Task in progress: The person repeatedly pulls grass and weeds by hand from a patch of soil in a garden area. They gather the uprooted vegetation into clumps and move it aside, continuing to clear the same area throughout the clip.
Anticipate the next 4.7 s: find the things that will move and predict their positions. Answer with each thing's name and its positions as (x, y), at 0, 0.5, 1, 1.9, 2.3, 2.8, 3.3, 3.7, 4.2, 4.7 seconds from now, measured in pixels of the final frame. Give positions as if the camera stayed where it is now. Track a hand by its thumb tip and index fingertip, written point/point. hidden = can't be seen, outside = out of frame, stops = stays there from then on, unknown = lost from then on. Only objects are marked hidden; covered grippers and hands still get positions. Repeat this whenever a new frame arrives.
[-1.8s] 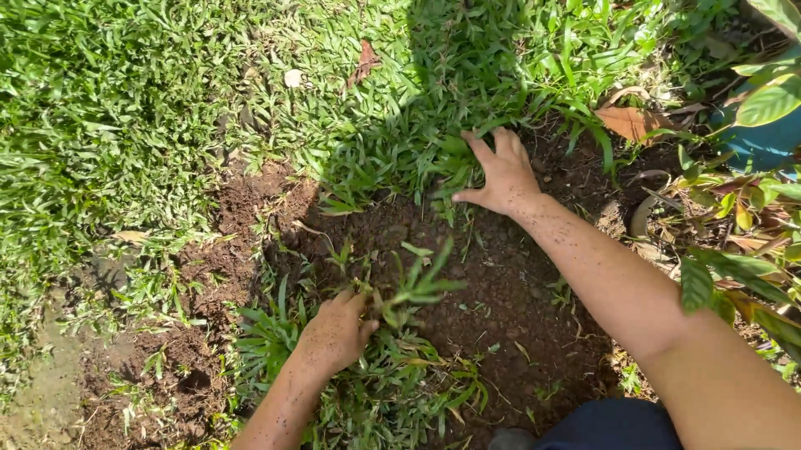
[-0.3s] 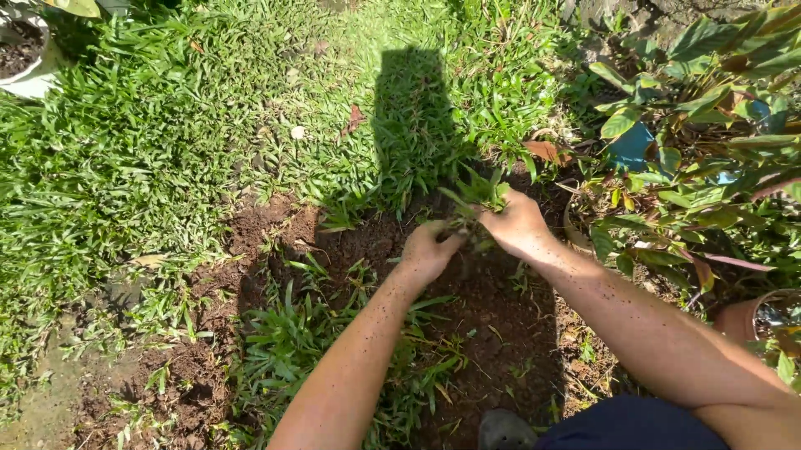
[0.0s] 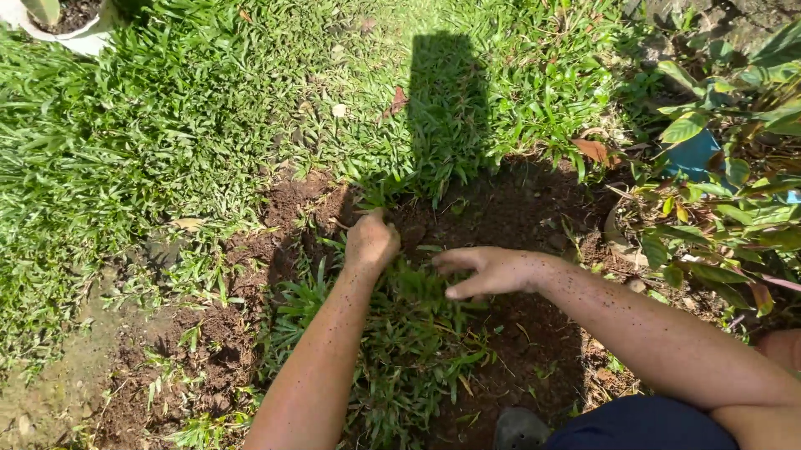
green grass clump: (379, 191) (379, 191) (388, 178) (402, 189) (424, 234) (445, 183) (390, 286) hidden hidden hidden
green grass clump: hidden hidden hidden hidden hidden hidden (438, 178) (438, 178) (438, 178) (430, 155)
left hand: (390, 225)/(387, 220) (396, 243)/(374, 221) (411, 250)/(382, 224) (409, 248)/(384, 224) (413, 254)/(396, 224) (444, 209)/(446, 200) (384, 303)/(350, 302) (449, 255)/(421, 210) (457, 253)/(428, 203) (457, 252)/(428, 203)
right hand: (443, 294)/(436, 258) (387, 219)/(403, 151) (400, 202)/(392, 182) (411, 207)/(423, 206) (425, 255)/(426, 247) (454, 206)/(461, 210) (428, 293)/(423, 266) (462, 205)/(451, 164) (431, 176)/(420, 131) (421, 159)/(419, 144)

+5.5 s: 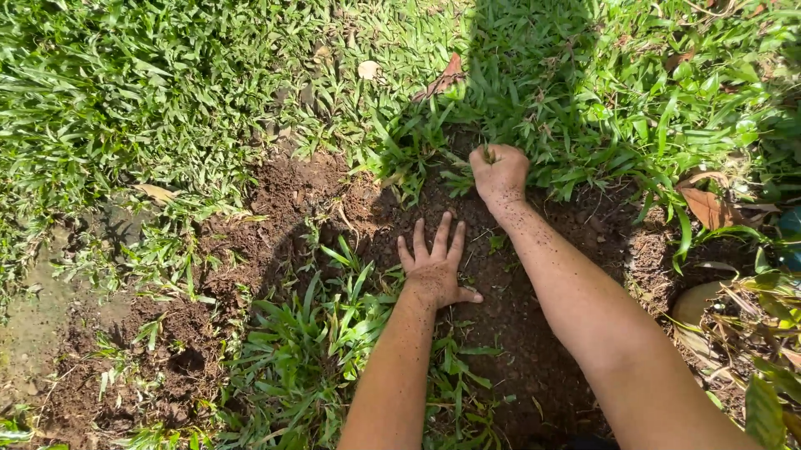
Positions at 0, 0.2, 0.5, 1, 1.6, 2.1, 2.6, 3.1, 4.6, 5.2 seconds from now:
green grass clump: (476, 165) (488, 170) (514, 186) (522, 256) (388, 358) (397, 366) hidden hidden hidden hidden
green grass clump: (407, 156) (407, 156) (407, 156) (407, 156) (407, 156) (407, 156) (388, 147) (397, 141) (401, 347) (417, 281)
left hand: (482, 300)/(461, 223) (484, 301)/(462, 224) (480, 283)/(455, 226) (567, 343)/(511, 244) (408, 373)/(388, 305) (396, 334)/(377, 267) (389, 336)/(378, 263) (388, 326)/(378, 260) (366, 376)/(365, 322) (361, 286)/(309, 233)
right hand: (481, 147)/(491, 174) (490, 152)/(502, 176) (522, 172)/(528, 191) (513, 247)/(536, 234) (401, 413)/(407, 356) (422, 233)/(441, 178) (372, 173)/(376, 135) (379, 150)/(398, 173) (426, 383)/(423, 322) (448, 186)/(448, 174)

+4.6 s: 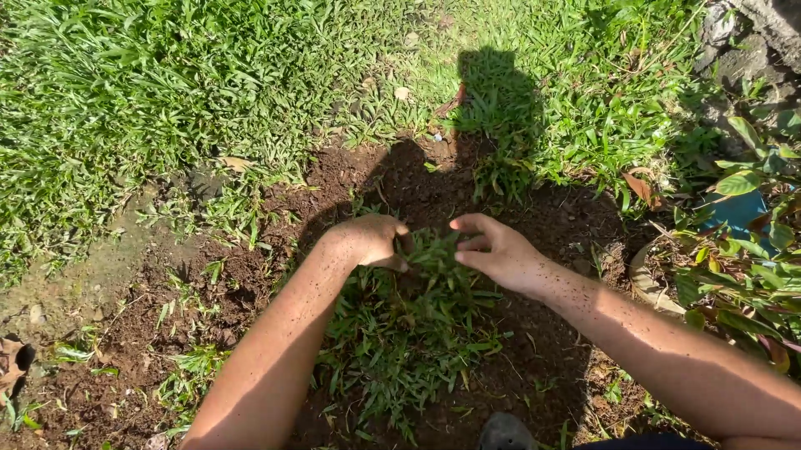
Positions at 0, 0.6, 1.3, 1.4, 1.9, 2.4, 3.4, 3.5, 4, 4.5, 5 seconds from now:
green grass clump: (433, 260) (437, 236) (437, 236) (437, 236) hidden hidden hidden hidden hidden hidden hidden
small silver coin: (437, 136) (437, 136) (437, 141) (437, 135) (407, 120) (236, 177) hidden hidden hidden hidden hidden
left hand: (410, 270)/(406, 242) (392, 243)/(353, 201) (395, 247)/(357, 195) (395, 247)/(357, 195) (381, 224)/(358, 194) (223, 178)/(225, 179) (174, 189)/(187, 194) (180, 184)/(191, 189) (299, 153)/(300, 151) (409, 190)/(411, 180) (461, 287)/(464, 254)
right hand: (459, 256)/(455, 224) (463, 165)/(463, 158) (439, 142)/(445, 141) (441, 134)/(446, 133) (410, 124)/(417, 115) (228, 178)/(250, 176) (144, 156)/(177, 150) (172, 143)/(200, 136) (354, 146)/(365, 145) (497, 183)/(512, 180) (521, 203)/(532, 189)

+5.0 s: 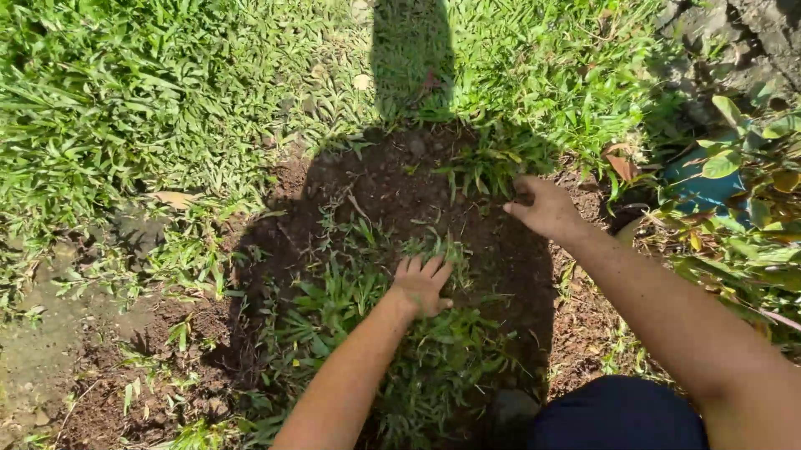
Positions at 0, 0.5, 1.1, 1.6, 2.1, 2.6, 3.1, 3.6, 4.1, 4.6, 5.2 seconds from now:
large grass clump with soil and yellow blades: (488, 165) (471, 154) (471, 141) (480, 134) (482, 163) (513, 177) (483, 158) (460, 165) (462, 173) (461, 155) (462, 155)
left hand: (453, 302)/(449, 264) (464, 327)/(455, 295) (425, 258)/(414, 247) (398, 184)/(397, 172) (433, 183)/(445, 145) (434, 186)/(446, 144) (439, 217)/(460, 163) (429, 191)/(426, 172) (445, 179)/(443, 170) (470, 165)/(470, 156) (468, 175)/(468, 153)
right hand: (505, 208)/(513, 188) (451, 177)/(467, 154) (457, 141)/(465, 164) (466, 140)/(473, 164) (460, 167)/(472, 179) (493, 176)/(491, 189) (459, 147)/(460, 167) (451, 192)/(484, 146) (435, 191)/(479, 165) (453, 174)/(481, 156) (466, 174)/(480, 149)

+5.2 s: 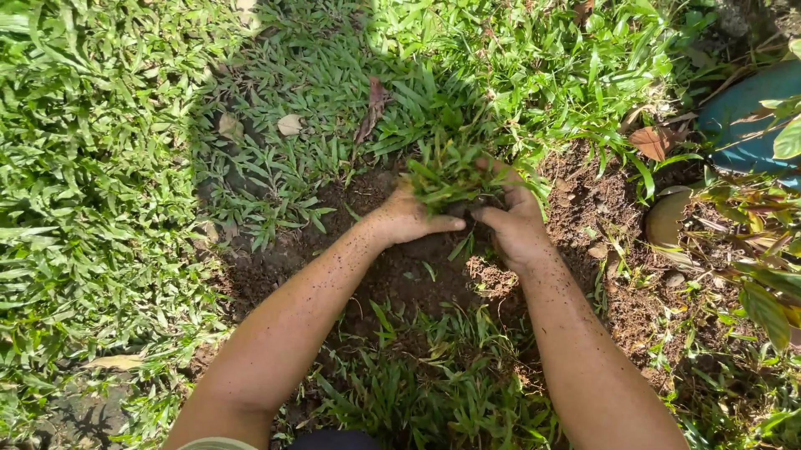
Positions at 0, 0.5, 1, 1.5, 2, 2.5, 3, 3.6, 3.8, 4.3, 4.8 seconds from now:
large grass clump with soil and yellow blades: (456, 181) (447, 161) (442, 166) (472, 151) (480, 160) (484, 166) (510, 156) (485, 148) (464, 132) (535, 175) (553, 175)
left hand: (474, 224)/(464, 179) (453, 194)/(447, 164) (465, 222)/(446, 170) (468, 187)/(450, 167) (453, 239)/(440, 166) (470, 211)/(442, 200) (492, 203)/(461, 163) (464, 184)/(439, 141) (460, 160)/(424, 145) (543, 260)/(512, 191) (512, 250)/(492, 184)
right hand: (469, 212)/(477, 170) (465, 190)/(474, 164) (485, 153)/(476, 153) (476, 199)/(501, 184) (481, 196)/(493, 180) (490, 228)/(522, 183) (532, 197)/(546, 186) (533, 197)/(534, 187) (564, 226)/(568, 182) (546, 207)/(581, 162) (568, 205)/(574, 193)

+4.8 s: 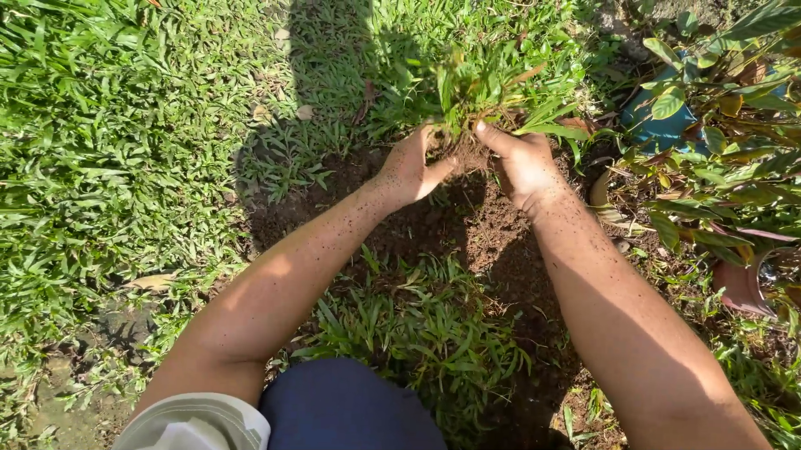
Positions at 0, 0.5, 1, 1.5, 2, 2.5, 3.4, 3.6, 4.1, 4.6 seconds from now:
large grass clump with soil and yellow blades: (478, 112) (510, 147) outside hidden hidden hidden hidden hidden hidden hidden
green grass clump: hidden hidden hidden hidden hidden (413, 116) (413, 116) (407, 110) (414, 110) (430, 189)
reddish-brown dry leaf: (365, 100) (365, 100) (365, 100) (365, 100) (365, 100) (365, 100) (325, 132) (325, 132) (326, 136) (327, 113)
left hand: (453, 163)/(440, 125) (468, 173)/(466, 156) outside (722, 321)/(722, 309) (406, 119)/(405, 108) (391, 139)/(365, 102) (330, 146)/(316, 134) (338, 146)/(320, 134) (341, 151)/(323, 141) (353, 134)/(324, 117)
right hand: (488, 128)/(501, 137) (505, 174)/(551, 160) outside outside/(794, 320) (508, 173)/(512, 148) (415, 171)/(422, 164) (373, 134)/(398, 80) (385, 140)/(389, 102) (399, 96)/(400, 119) (418, 173)/(442, 195)

